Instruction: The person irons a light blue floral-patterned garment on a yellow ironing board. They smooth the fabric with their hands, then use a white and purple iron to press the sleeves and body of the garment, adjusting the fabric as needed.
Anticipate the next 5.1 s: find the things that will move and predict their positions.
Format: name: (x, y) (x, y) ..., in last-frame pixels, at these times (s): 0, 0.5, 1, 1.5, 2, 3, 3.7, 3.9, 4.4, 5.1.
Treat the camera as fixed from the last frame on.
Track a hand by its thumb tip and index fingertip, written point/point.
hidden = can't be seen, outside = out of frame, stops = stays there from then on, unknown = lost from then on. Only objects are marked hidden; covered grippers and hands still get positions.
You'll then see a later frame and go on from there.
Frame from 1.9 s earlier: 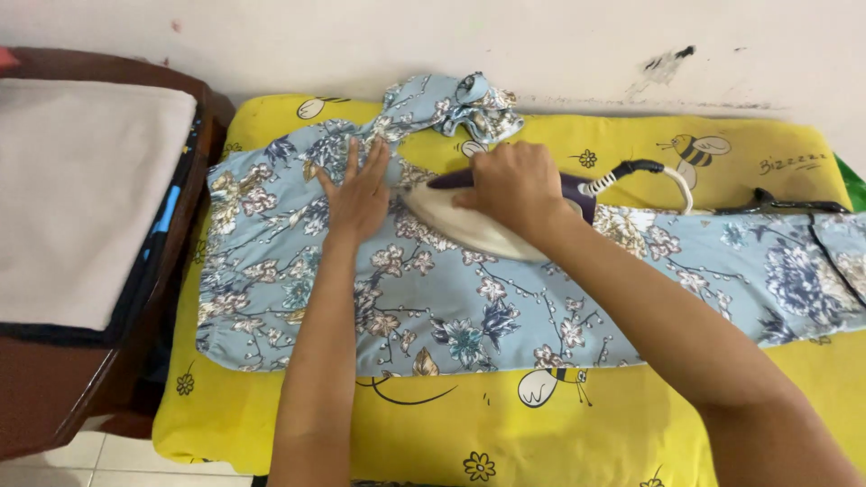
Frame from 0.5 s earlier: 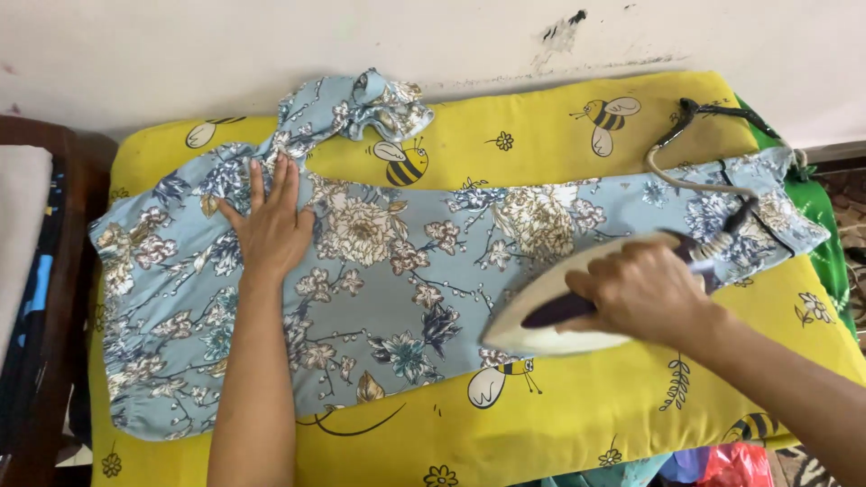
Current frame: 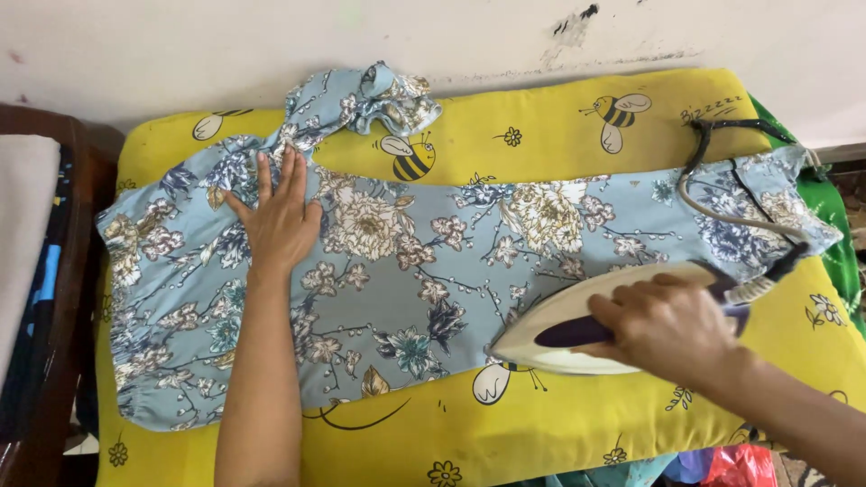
white and purple iron: (616, 322) (561, 324) (591, 301) (512, 219) (447, 240) (720, 230) (599, 184) (605, 290) outside (782, 111)
light blue floral garment: (392, 271) (392, 271) (392, 271) (392, 271) (392, 271) (392, 271) (392, 271) (392, 271) (384, 271) (369, 282)
left hand: (312, 199)/(297, 150) (311, 198)/(296, 149) (311, 196)/(296, 150) (312, 203)/(298, 154) (305, 181)/(295, 151) (307, 181)/(290, 148) (310, 184)/(289, 155) (316, 194)/(292, 160) (177, 351)/(118, 361) (156, 364)/(139, 326)
right hand: (569, 347)/(613, 316) (518, 340)/(562, 324) (549, 306)/(600, 280) (471, 221)/(505, 190) (401, 251)/(429, 216) (672, 191)/(748, 199) (550, 190)/(587, 162) (563, 314)/(594, 274) (856, 196)/outside (749, 109)/(794, 81)

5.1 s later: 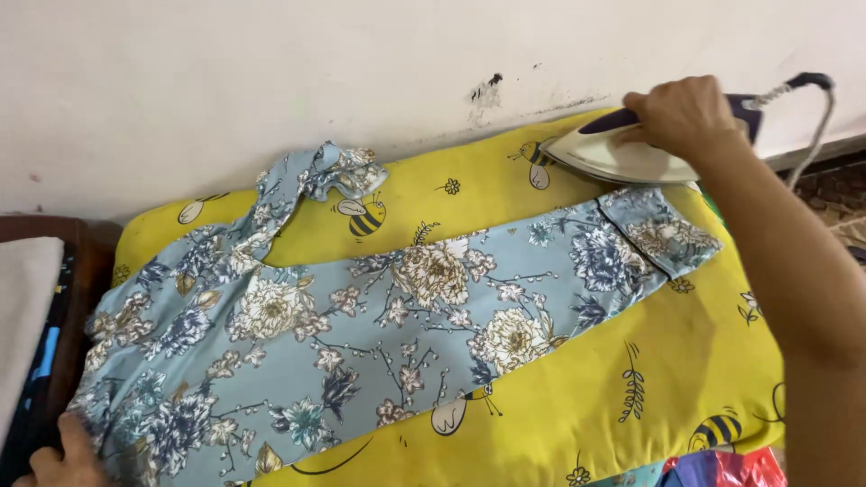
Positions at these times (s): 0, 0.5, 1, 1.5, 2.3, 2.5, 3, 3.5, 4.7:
white and purple iron: (647, 145) (610, 115) (610, 115) (610, 115) (610, 115) (610, 115) (610, 115) (622, 129) (703, 247)
left hand: (85, 451)/(71, 416) (387, 328)/(360, 278) (627, 288)/(611, 243) (636, 309)/(618, 246) (660, 302)/(643, 250) (658, 300)/(644, 249) (663, 296)/(645, 248) (639, 267)/(618, 237) (616, 254)/(589, 212)
right hand: (617, 147)/(651, 117) (663, 137)/(681, 154) (643, 182)/(649, 189) (637, 186)/(656, 192) (661, 194)/(685, 205) (638, 182)/(657, 181) (629, 194)/(640, 190) (618, 113)/(627, 93) (673, 206)/(723, 200)

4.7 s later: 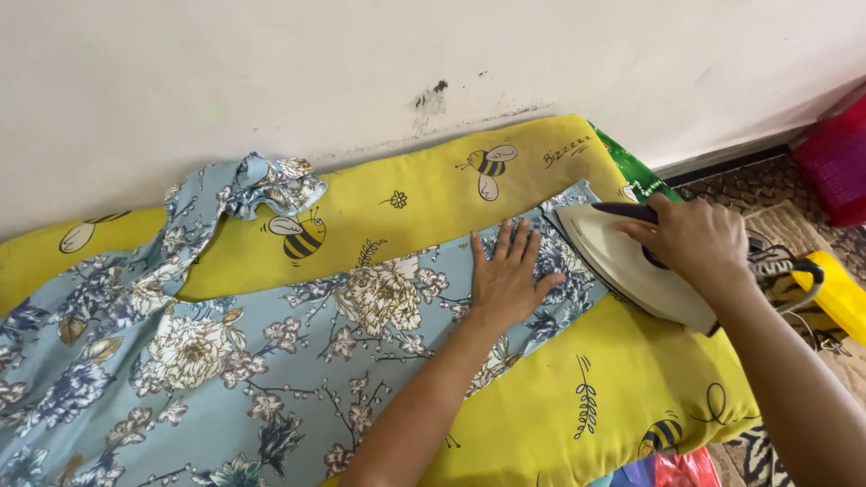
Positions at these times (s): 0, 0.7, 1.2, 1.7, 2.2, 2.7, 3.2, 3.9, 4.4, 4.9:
white and purple iron: (643, 264) (683, 282) (645, 266) (602, 326) (527, 274) (631, 375) (620, 389) (634, 391) stops
left hand: (563, 274)/(536, 229) (563, 278)/(536, 230) (561, 272)/(537, 230) (420, 247)/(403, 254) (420, 249)/(406, 245) (425, 245)/(408, 246) (498, 297)/(488, 282) (563, 318)/(572, 290) (573, 330)/(575, 296) (496, 322)/(498, 297)
right hand: (615, 225)/(659, 218) (653, 245)/(699, 243) (620, 232)/(663, 228) (584, 291)/(611, 274) (508, 241)/(514, 212) (612, 347)/(606, 301) (618, 438)/(572, 380) (592, 302)/(603, 300) (604, 297)/(601, 303) (650, 411)/(644, 392)

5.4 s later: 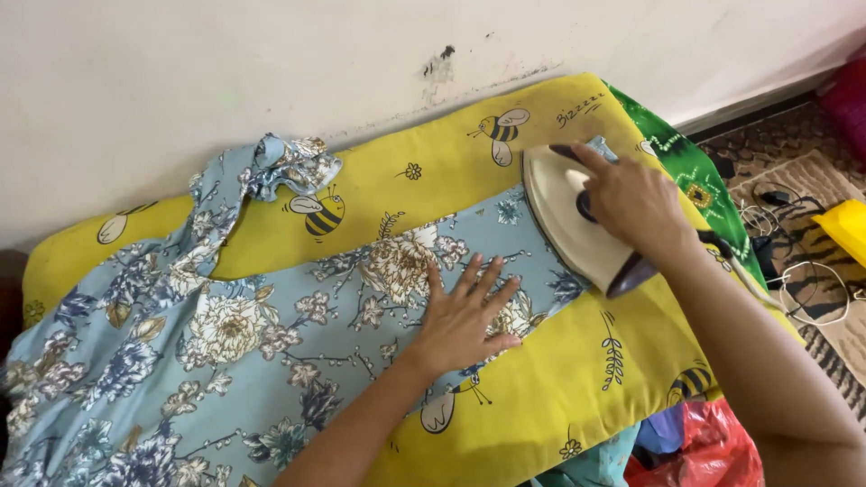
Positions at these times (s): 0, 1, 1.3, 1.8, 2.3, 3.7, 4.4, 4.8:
white and purple iron: (589, 216) (587, 292) (538, 243) (556, 313) (536, 297) (575, 214) (573, 279) (542, 242)
left hand: (521, 341)/(517, 278) (522, 343)/(507, 271) (521, 346)/(509, 271) (516, 428)/(514, 349) (514, 429)/(498, 357) stops
right hand: (587, 187)/(571, 149) (585, 262)/(571, 220) (541, 215)/(526, 176) (552, 289)/(531, 242) (538, 269)/(507, 230) (582, 183)/(564, 144) (570, 250)/(554, 205) (546, 216)/(524, 175)

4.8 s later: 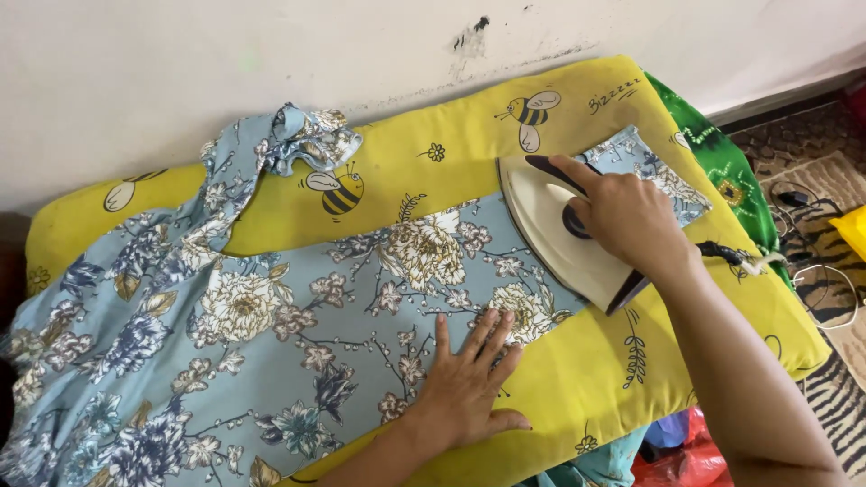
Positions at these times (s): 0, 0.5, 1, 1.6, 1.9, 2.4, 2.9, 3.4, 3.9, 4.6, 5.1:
white and purple iron: (571, 230) (625, 216) (633, 250) (590, 329) (501, 268) (510, 327) (723, 224) (663, 194) (644, 166) (484, 106) (484, 106)
light blue floral garment: (284, 352) (284, 352) (284, 352) (284, 352) (284, 352) (284, 352) (284, 352) (284, 352) (284, 352) (290, 347) (301, 397)
left hand: (535, 421)/(523, 343) (535, 422)/(523, 345) (535, 423)/(523, 346) (357, 286)/(319, 239) (298, 280)/(269, 249) (297, 278)/(268, 249) (303, 285)/(266, 247) (296, 287)/(261, 246) (301, 289)/(263, 248) (309, 486)/(289, 409) outside
right hand: (580, 204)/(558, 159) (641, 185)/(623, 140) (646, 218)/(635, 169) (592, 307)/(579, 267) (471, 269)/(491, 234) (479, 359)/(513, 321) (681, 188)/(739, 185) (627, 162)/(680, 156) (623, 168)/(657, 132) (590, 182)/(559, 164) unknown

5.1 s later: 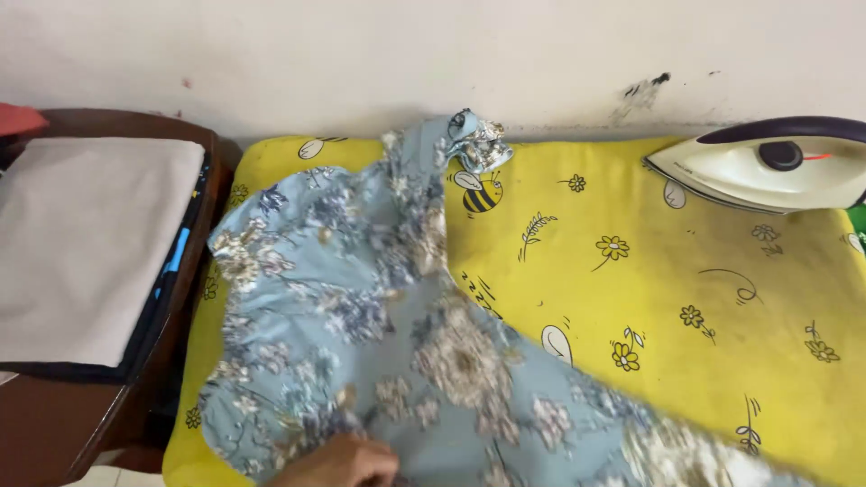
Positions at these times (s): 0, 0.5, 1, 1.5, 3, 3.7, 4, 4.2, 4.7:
light blue floral garment: (419, 358) (334, 366) (315, 333) (391, 343) (442, 328) (437, 335) (452, 342) (455, 342) (441, 320)
left hand: outside/(364, 486) (169, 359)/(156, 336) (211, 339)/(200, 313) (208, 315)/(205, 310) (311, 193)/(302, 204) (389, 430)/(429, 421) (387, 424)/(451, 402) (445, 451)/(462, 406) (488, 429)/(516, 371)

